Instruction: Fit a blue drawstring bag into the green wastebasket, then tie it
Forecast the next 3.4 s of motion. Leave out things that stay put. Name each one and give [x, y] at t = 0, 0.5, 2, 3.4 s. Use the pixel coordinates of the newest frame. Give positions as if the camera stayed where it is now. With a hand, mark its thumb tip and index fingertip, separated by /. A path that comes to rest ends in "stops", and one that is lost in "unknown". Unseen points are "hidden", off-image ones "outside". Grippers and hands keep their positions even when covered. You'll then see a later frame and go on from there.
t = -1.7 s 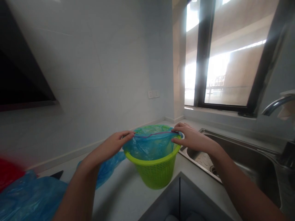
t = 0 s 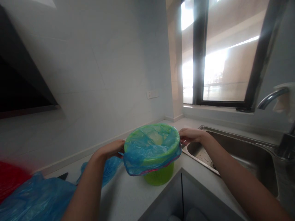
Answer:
blue drawstring bag: [152, 149] [154, 144] [152, 141] [155, 142]
right hand: [175, 138]/[180, 140] [174, 128]/[179, 131] [177, 138]/[181, 140] [172, 123]/[170, 120]

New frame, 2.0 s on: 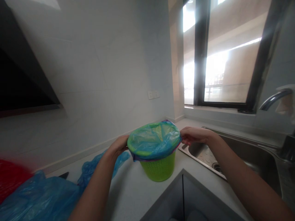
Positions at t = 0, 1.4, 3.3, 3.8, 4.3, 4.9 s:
green plastic wastebasket: [156, 157] [159, 165] stops
right hand: [179, 138]/[183, 140] [174, 123]/[172, 120] [195, 121]/[190, 116] [190, 117]/[194, 115] [184, 123]/[184, 124] [194, 110]/[189, 106]

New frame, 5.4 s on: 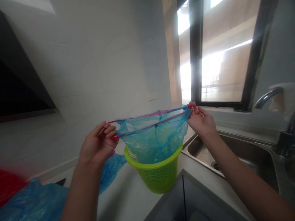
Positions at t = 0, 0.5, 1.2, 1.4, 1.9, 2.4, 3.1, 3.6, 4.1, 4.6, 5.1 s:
blue drawstring bag: [154, 135] [155, 145] [158, 146] [160, 150] [161, 149] [162, 148] [157, 148] [157, 148] [152, 147] [151, 136] [149, 147]
left hand: [111, 125]/[106, 127] [145, 125]/[147, 126] [150, 128]/[153, 132] [158, 131]/[161, 134] [156, 130]/[155, 123] [161, 134]/[155, 134] [151, 129]/[154, 126] [154, 131]/[158, 127] [152, 131]/[154, 133] [121, 124]/[115, 122] [127, 122]/[123, 118]
right hand: [196, 106]/[197, 104] [164, 115]/[165, 120] [156, 126]/[152, 127] [156, 131]/[152, 136] [156, 125]/[156, 134] [156, 124]/[155, 131] [159, 133]/[158, 134] [160, 133]/[158, 135] [153, 135]/[150, 135] [175, 115]/[179, 121] [168, 120]/[170, 119]

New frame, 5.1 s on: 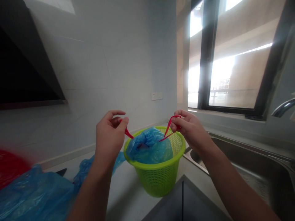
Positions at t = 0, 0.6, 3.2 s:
blue drawstring bag: [150, 147] [158, 149] [13, 206]
left hand: [129, 118]/[126, 114] [155, 129]/[152, 118] [99, 165]/[98, 170]
right hand: [172, 119]/[175, 119] [162, 128]/[148, 126] [188, 117]/[184, 119]

